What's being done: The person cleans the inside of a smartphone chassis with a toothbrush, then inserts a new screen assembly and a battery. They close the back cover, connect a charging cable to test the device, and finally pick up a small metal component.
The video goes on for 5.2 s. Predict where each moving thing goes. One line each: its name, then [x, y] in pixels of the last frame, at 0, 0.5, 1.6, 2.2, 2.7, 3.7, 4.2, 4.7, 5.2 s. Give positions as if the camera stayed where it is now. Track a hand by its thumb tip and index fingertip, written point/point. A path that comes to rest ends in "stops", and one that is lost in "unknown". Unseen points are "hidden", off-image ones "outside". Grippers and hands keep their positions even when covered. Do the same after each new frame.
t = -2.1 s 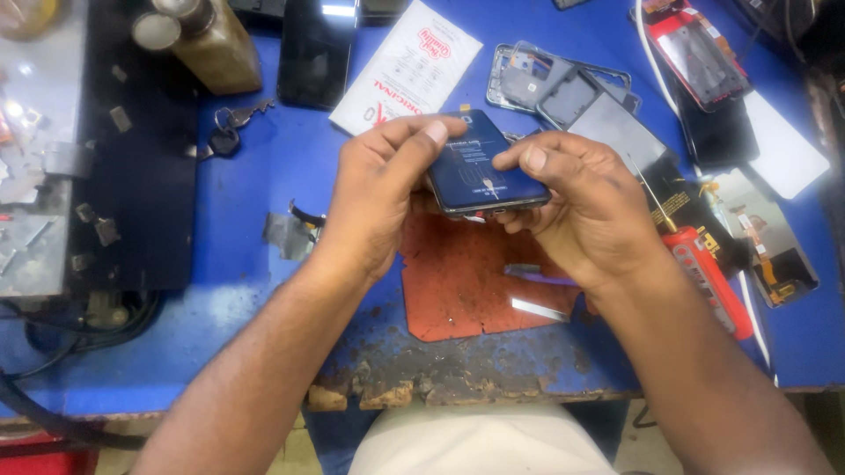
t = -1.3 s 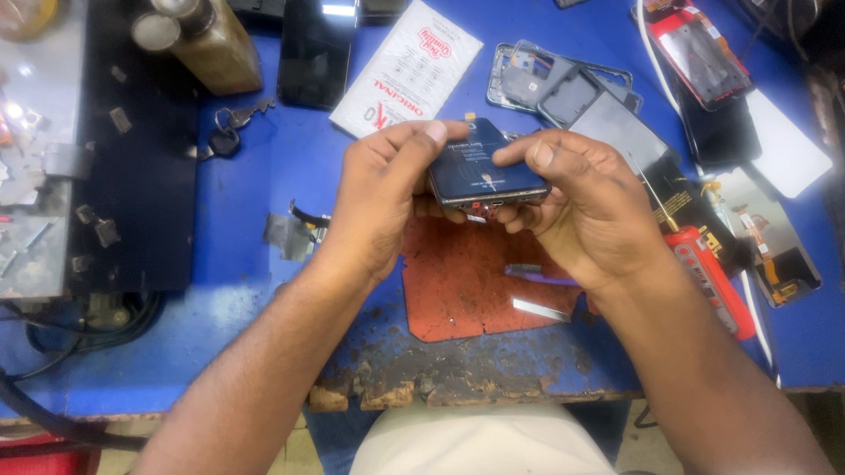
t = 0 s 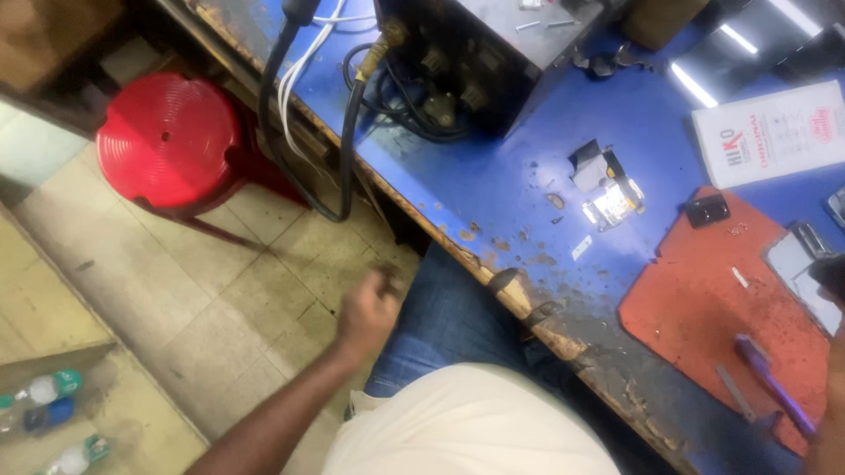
smartphone with black HIKO screen film: [830, 274] outside [627, 248] [609, 249] [607, 251] [623, 264] [645, 221] [502, 207] [400, 184]
white charging cable: [288, 112] [288, 112] [343, 223] [344, 229] [345, 228] [338, 230] [353, 238] [316, 240] [256, 205]
white HIKO packet with red print: [771, 133] [771, 133] [771, 133] [771, 133] [771, 133] [771, 133] [771, 133] [771, 133] [711, 79]
left hand: [390, 286]/[394, 270] [326, 259]/[332, 257] [521, 313]/[510, 298] [530, 314]/[523, 300] [526, 310]/[519, 299] [521, 299]/[512, 289] [472, 354]/[464, 348] [466, 276]/[469, 252] [384, 267]/[381, 241]
right hand: [824, 276]/[823, 256] outside [603, 284]/[598, 265] [590, 278]/[577, 262] [590, 279]/[567, 271] [567, 288]/[570, 268] [577, 274]/[590, 239] [580, 211]/[567, 200] [696, 107]/[699, 115]

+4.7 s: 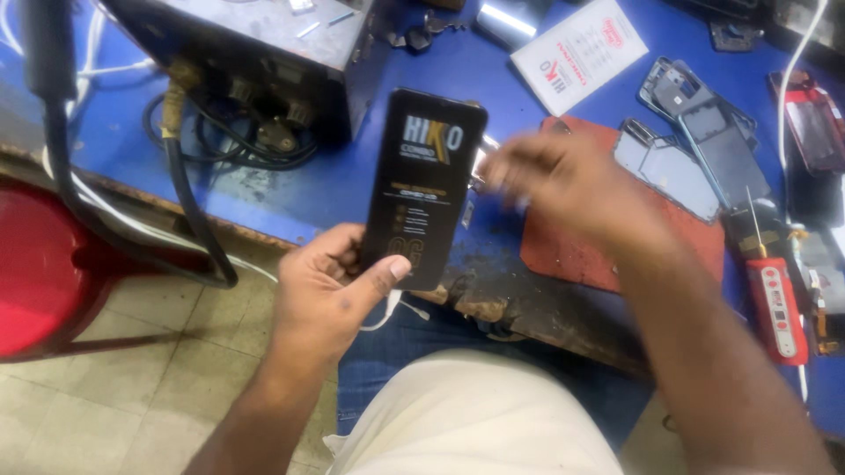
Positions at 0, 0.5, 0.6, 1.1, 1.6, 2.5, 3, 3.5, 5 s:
smartphone with black HIKO screen film: [422, 189] [315, 187] [292, 187] [371, 197] [398, 187] [380, 161] [423, 173] stops
white charging cable: [238, 263] [156, 241] [142, 238] [151, 243] [230, 276] [368, 245] stops
white HIKO packet with red print: [578, 55] [578, 34] [595, 16] [438, 160] [438, 180] stops
purple toothbrush: [669, 268] [669, 268] [669, 268] [669, 268] [669, 268] [669, 268] [669, 268] [732, 261] [760, 286]
red phone frame: [811, 121] [811, 121] [811, 121] [811, 121] [811, 121] [811, 121] [811, 121] [811, 121] [625, 169]
left hand: [403, 262]/[401, 239] [317, 273]/[309, 248] [299, 277]/[288, 251] [350, 269]/[347, 239] [388, 230]/[386, 208] [391, 237]/[334, 159] [421, 299]/[439, 286] [366, 344]/[382, 314] [734, 214]/[766, 88]
right hand: [495, 176]/[483, 170] [573, 62]/[578, 68] [607, 54]/[599, 44] [400, 282]/[398, 235] [435, 329]/[436, 310] [594, 304]/[602, 286] [713, 317]/[729, 303] [696, 309]/[696, 291] [670, 220]/[697, 173]

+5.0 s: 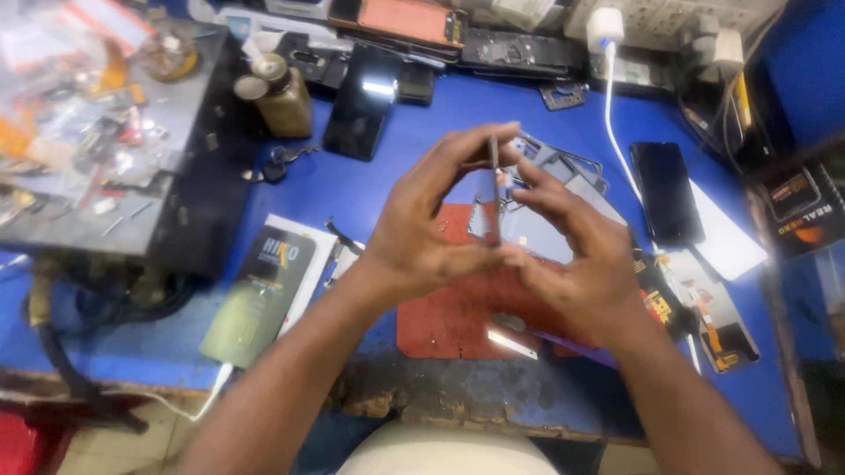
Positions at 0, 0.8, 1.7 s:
red phone frame: [495, 191] [520, 258] [518, 255]
left hand: [530, 262]/[507, 130] [541, 306]/[551, 203] [543, 312]/[551, 203]
right hand: [519, 253]/[525, 201] [539, 241]/[552, 209] [534, 247]/[552, 225]

